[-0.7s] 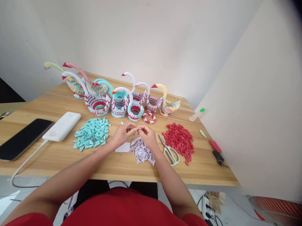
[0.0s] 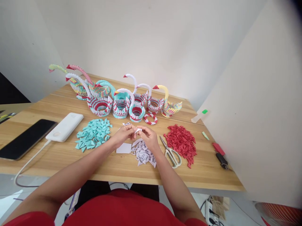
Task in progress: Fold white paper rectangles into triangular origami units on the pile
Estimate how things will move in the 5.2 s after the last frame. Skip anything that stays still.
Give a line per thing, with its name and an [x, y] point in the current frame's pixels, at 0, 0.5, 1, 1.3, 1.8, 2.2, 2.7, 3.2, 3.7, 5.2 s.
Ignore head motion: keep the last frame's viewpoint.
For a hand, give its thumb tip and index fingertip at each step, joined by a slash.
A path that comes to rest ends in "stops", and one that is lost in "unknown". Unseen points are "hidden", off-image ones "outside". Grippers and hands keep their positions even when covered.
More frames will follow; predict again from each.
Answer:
left hand: [138, 129]/[136, 134] [138, 132]/[138, 127] [138, 131]/[139, 130] [138, 132]/[138, 128] [138, 131]/[136, 130] [138, 131]/[136, 131] [138, 132]/[136, 130] [138, 132]/[137, 132] [139, 131]/[138, 133] [137, 131]/[138, 125]

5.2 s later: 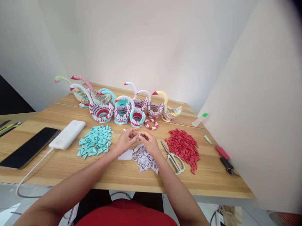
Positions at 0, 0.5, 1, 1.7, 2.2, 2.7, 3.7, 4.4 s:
left hand: [138, 137]/[138, 130] [138, 138]/[140, 130] [138, 136]/[139, 128] [138, 135]/[139, 139] [138, 136]/[136, 140] [138, 134]/[138, 139] stops

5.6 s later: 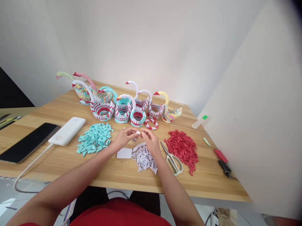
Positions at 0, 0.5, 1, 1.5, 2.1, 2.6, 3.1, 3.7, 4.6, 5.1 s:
white-handled scissors: [171, 158] [171, 158] [171, 158] [171, 158] [169, 159] [148, 154] [147, 155] [147, 153] [144, 154] [145, 155]
left hand: [140, 134]/[139, 133] [139, 134]/[139, 136] [139, 133]/[140, 135] [135, 130]/[137, 130] [134, 129]/[137, 129] [136, 131]/[138, 131] [136, 131]/[139, 131] [136, 131]/[138, 131] [137, 132]/[139, 132] [135, 130]/[138, 130]
right hand: [143, 133]/[140, 131] [141, 134]/[139, 136] [143, 135]/[140, 135] [147, 139]/[144, 138] [173, 165]/[171, 156] [154, 162]/[150, 152] [153, 163]/[149, 153] [152, 159]/[150, 149] [148, 157]/[145, 147] [149, 159]/[145, 149]

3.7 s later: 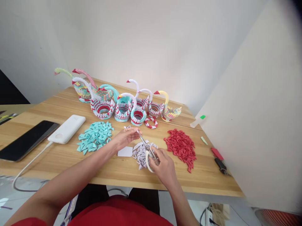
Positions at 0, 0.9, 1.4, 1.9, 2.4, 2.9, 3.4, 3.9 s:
white-handled scissors: [150, 151] [147, 152] [148, 153] [148, 153] [149, 152] [148, 153] [143, 150] [147, 151]
right hand: [153, 157]/[151, 148] [149, 155]/[146, 145] [150, 157]/[146, 148] [151, 157]/[147, 147] [149, 155]/[146, 148] [149, 155]/[146, 147] [145, 154]/[143, 144] [148, 154]/[145, 145]

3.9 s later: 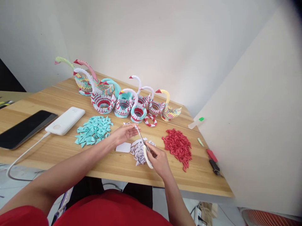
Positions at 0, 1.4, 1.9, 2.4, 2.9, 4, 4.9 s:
small folded white paper: [136, 126] [136, 127] [136, 124] [138, 129] [141, 134] [143, 132] [143, 134]
white-handled scissors: [146, 148] [143, 146] [164, 147] [170, 149] stops
left hand: [135, 125]/[137, 125] [137, 125]/[138, 125] [135, 122]/[136, 124] [139, 129]/[138, 130] [142, 135]/[140, 135] [141, 131]/[140, 133] [142, 134]/[140, 137]
right hand: [147, 151]/[144, 143] [145, 148]/[143, 139] [164, 150]/[164, 143] [151, 137]/[148, 134] [146, 136]/[142, 134] [144, 134]/[142, 133] [145, 135]/[144, 136]

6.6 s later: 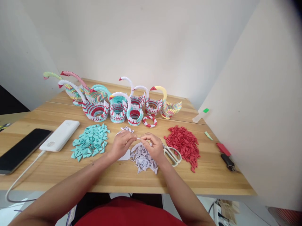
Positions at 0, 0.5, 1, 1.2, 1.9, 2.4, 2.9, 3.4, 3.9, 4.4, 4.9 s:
small folded white paper: [139, 139] [137, 137] [133, 132] [132, 132] [133, 133] [136, 136] [135, 134] [132, 131] [133, 134] [133, 132] [131, 132]
white-handled scissors: [169, 153] [169, 153] [166, 152] [167, 152] [149, 159] [149, 157] [146, 156] [146, 160] [145, 158] [140, 157] [160, 153]
left hand: [136, 138]/[137, 140] [136, 137]/[139, 137] [132, 130]/[133, 130] [131, 130]/[132, 131] [132, 133]/[135, 134] [134, 135]/[138, 135] [135, 134]/[138, 133] [132, 131]/[134, 131] [133, 133]/[136, 132] [132, 131]/[134, 131] [130, 129]/[131, 129]
right hand: [142, 140]/[141, 140] [142, 140]/[139, 140] [167, 145]/[164, 144] [172, 156]/[168, 150] [152, 161]/[148, 151] [154, 160]/[150, 149] [149, 158]/[145, 147] [148, 162]/[145, 151] [148, 160]/[144, 149] [142, 157]/[138, 147] [162, 157]/[160, 146]

